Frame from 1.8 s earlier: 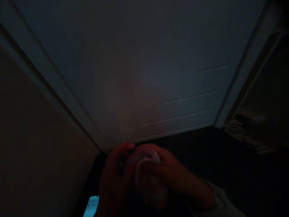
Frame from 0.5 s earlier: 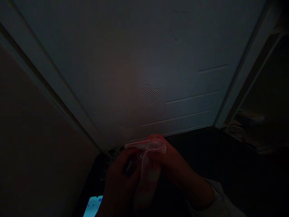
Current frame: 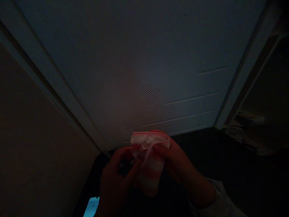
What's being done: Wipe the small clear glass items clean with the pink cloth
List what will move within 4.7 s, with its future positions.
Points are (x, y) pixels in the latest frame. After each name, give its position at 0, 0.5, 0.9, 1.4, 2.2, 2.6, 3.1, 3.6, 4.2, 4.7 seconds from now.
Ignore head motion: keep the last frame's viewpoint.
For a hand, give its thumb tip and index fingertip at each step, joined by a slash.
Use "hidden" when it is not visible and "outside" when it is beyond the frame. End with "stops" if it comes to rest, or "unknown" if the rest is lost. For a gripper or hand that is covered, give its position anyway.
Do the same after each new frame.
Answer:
pink striped cloth: (151, 162) (152, 155) (149, 151) (150, 149) (155, 163) (161, 166) (155, 170) (155, 161) (156, 164) (156, 158)
small clear stemmed glass: (143, 148) (143, 148) (143, 151) (143, 153) (146, 156) (144, 159) (142, 159) (146, 158) (147, 159) (149, 158)
left hand: (136, 159)/(134, 151) (137, 160)/(137, 151) (135, 160)/(135, 150) (137, 162)/(139, 153) (142, 166)/(142, 160) (136, 169)/(137, 158) (144, 166)/(144, 156) (146, 165)/(146, 155) (146, 160)/(149, 152) (147, 163)/(148, 154)
right hand: (152, 146)/(150, 134) (148, 144)/(150, 132) (148, 140)/(145, 134) (148, 139)/(146, 136) (158, 131)/(156, 144) (154, 133)/(158, 148) (146, 141)/(145, 148) (147, 141)/(152, 142) (148, 139)/(149, 149) (147, 139)/(150, 143)

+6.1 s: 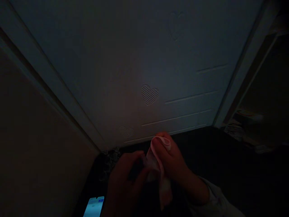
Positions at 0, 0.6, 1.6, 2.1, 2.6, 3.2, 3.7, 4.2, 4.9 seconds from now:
pink striped cloth: (160, 166) (160, 157) (166, 163) (160, 157) (165, 164) (158, 169) (160, 168) (154, 166) (159, 170)
small clear stemmed glass: (149, 163) (151, 160) (155, 159) (152, 161) (156, 166) (143, 160) (147, 162) (142, 157) (143, 157)
left hand: (143, 164)/(144, 155) (146, 166)/(147, 158) (151, 167)/(155, 161) (145, 166)/(149, 159) (151, 171)/(154, 164) (140, 166)/(139, 157) (142, 167)/(141, 158) (138, 163)/(137, 156) (138, 164)/(138, 155)
right hand: (151, 139)/(154, 146) (152, 141)/(156, 141) (164, 128)/(168, 137) (152, 143)/(153, 141) (159, 136)/(162, 137) (149, 149)/(147, 144) (150, 146)/(152, 151) (147, 154)/(144, 142) (155, 142)/(148, 146)

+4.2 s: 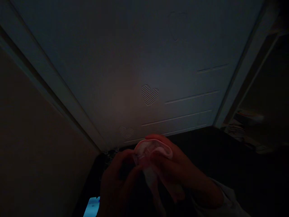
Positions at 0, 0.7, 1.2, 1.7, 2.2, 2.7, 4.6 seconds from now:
pink striped cloth: (154, 166) (160, 170) (156, 161) (157, 168) (158, 166) (159, 164) hidden
right hand: (148, 153)/(144, 141) (155, 141)/(148, 145) (147, 149)/(147, 146) (154, 144)/(144, 141) (156, 150)/(147, 143) (153, 145)/(146, 144) unknown

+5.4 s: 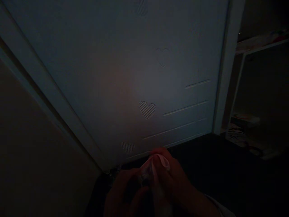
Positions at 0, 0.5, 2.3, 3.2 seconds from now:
pink striped cloth: (158, 180) (155, 176) (160, 190) (160, 170)
left hand: (144, 183)/(142, 174) (142, 182)/(141, 175) (143, 184)/(141, 178) (149, 187)/(147, 175)
right hand: (151, 157)/(146, 158) (145, 162)/(142, 157) (145, 160)/(144, 155) (151, 162)/(147, 157)

